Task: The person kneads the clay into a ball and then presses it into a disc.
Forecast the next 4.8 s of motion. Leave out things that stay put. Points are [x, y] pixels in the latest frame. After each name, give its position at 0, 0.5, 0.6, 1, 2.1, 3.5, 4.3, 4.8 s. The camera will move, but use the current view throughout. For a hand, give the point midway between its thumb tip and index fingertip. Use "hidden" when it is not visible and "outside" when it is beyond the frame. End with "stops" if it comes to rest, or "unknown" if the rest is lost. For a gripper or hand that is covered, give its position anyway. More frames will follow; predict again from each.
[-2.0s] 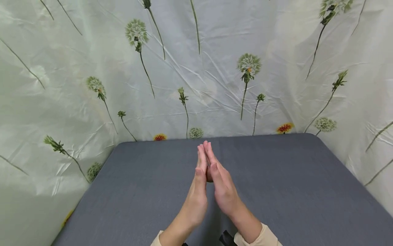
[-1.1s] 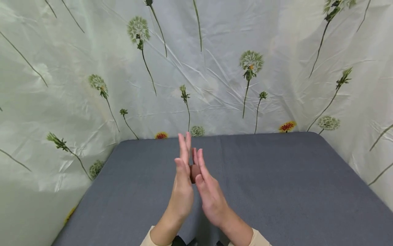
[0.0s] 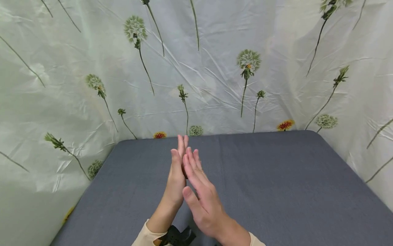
brown clay: [185, 172] [200, 169] [193, 169] [191, 169] hidden [188, 166] [208, 169] [199, 169]
left hand: [174, 141] [187, 148] [179, 144] [181, 145] [198, 156] [171, 141] [197, 153] [190, 149]
right hand: [183, 171] [201, 155] [195, 160] [190, 165] [208, 152] [195, 160] [208, 150] [200, 157]

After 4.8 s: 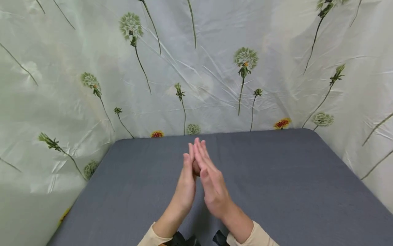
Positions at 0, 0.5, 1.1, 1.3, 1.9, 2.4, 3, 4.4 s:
brown clay: [196, 168] [186, 170] [213, 167] [197, 169] [210, 167] [187, 171] [190, 170] [216, 172]
left hand: [187, 148] [175, 142] [200, 154] [187, 147] [197, 154] [177, 144] [176, 143] [192, 149]
right hand: [197, 156] [189, 164] [209, 146] [199, 154] [208, 149] [185, 169] [193, 162] [209, 167]

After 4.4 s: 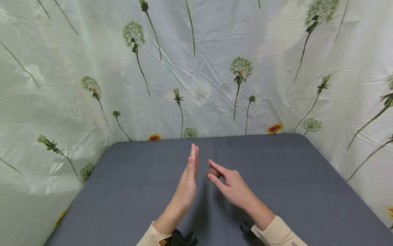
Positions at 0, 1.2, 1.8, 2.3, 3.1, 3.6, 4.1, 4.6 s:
brown clay: [213, 173] [238, 176] hidden hidden hidden hidden [235, 177] hidden
left hand: [191, 150] [176, 160] [163, 154] [162, 151] [166, 164] unknown
right hand: [207, 168] [231, 175] [219, 159] [214, 161] [212, 160] [211, 159] [216, 157] [215, 161]

